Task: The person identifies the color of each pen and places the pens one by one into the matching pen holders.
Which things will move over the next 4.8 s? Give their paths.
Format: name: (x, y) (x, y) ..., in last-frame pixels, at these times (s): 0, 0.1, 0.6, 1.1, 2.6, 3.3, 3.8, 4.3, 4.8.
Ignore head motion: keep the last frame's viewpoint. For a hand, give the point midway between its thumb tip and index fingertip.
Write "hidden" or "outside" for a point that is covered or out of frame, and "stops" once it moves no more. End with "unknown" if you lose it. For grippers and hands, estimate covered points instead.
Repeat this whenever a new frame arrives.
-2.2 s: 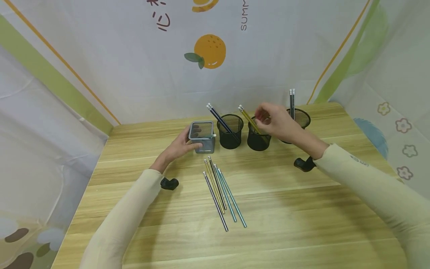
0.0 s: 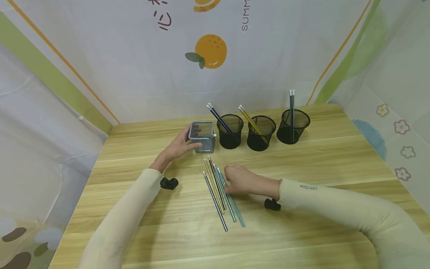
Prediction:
teal pencil: (232, 197) (234, 196) (242, 190) (247, 179) (232, 133) (212, 129) (209, 130) (207, 133) (204, 135)
right hand: (224, 185) (225, 185) (232, 184) (237, 172) (230, 130) (209, 128) (205, 129) (204, 131) (216, 136)

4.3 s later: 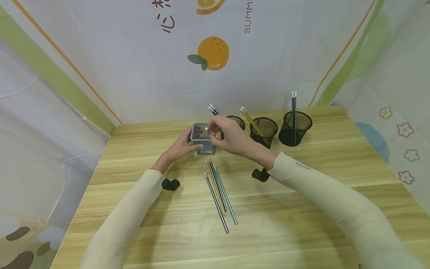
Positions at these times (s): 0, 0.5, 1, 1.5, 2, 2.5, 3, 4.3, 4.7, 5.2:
teal pencil: (226, 195) (226, 195) (226, 195) (226, 195) (229, 193) (235, 190) (236, 189) (243, 172) (236, 155) (230, 116)
right hand: (206, 132) (217, 138) (220, 163) (219, 183) (218, 181) (225, 182) (227, 183) (234, 164) (230, 150) (227, 112)

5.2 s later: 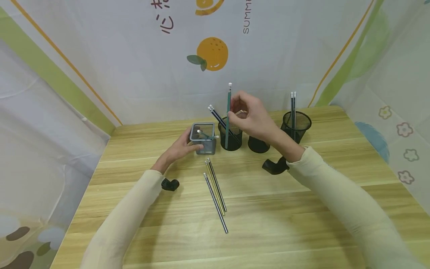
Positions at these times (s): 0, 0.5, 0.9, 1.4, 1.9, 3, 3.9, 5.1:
teal pencil: (228, 116) (226, 103) (220, 111) (214, 127) (211, 140) stops
black striped pencil: (218, 185) (218, 185) (218, 185) (218, 185) (218, 185) (218, 185) (224, 182) (240, 181)
right hand: (226, 112) (224, 98) (218, 108) (213, 124) (215, 134) (215, 166) (213, 169) (225, 168)

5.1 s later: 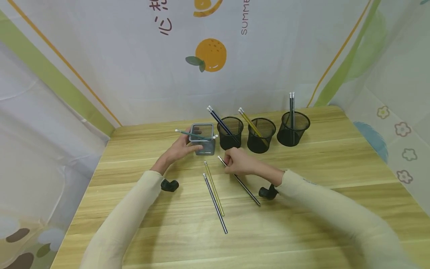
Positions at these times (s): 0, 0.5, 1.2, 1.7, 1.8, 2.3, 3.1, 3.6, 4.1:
black striped pencil: (239, 181) (246, 173) (266, 141) (287, 114) (290, 109) (304, 96) (294, 124) (287, 126) (287, 126)
right hand: (224, 168) (235, 159) (262, 127) (287, 101) (291, 96) (309, 82) (295, 118) (290, 121) (266, 131)

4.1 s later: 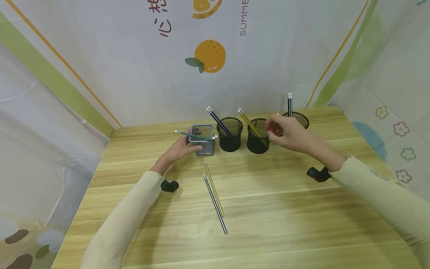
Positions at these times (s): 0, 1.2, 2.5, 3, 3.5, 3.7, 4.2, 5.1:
yellow pencil: (214, 189) (214, 189) (230, 186) (238, 181) (247, 170) (250, 162) (260, 129) (260, 116)
right hand: (265, 131) (215, 177) (216, 180) (224, 175) (234, 161) (240, 154) (256, 123) (257, 109)

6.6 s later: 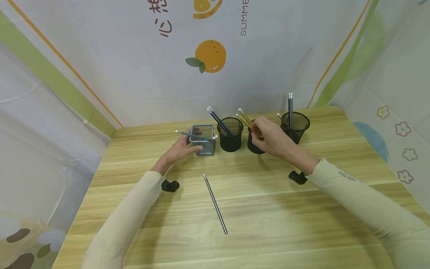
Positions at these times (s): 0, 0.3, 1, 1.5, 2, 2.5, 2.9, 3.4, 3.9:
dark blue striped pencil: (216, 204) (216, 204) (216, 204) (216, 204) (226, 197) (232, 198) (237, 198) (250, 189) (243, 153)
right hand: (250, 134) (241, 146) (221, 174) (208, 183) (211, 187) (218, 187) (223, 188) (234, 177) (234, 142)

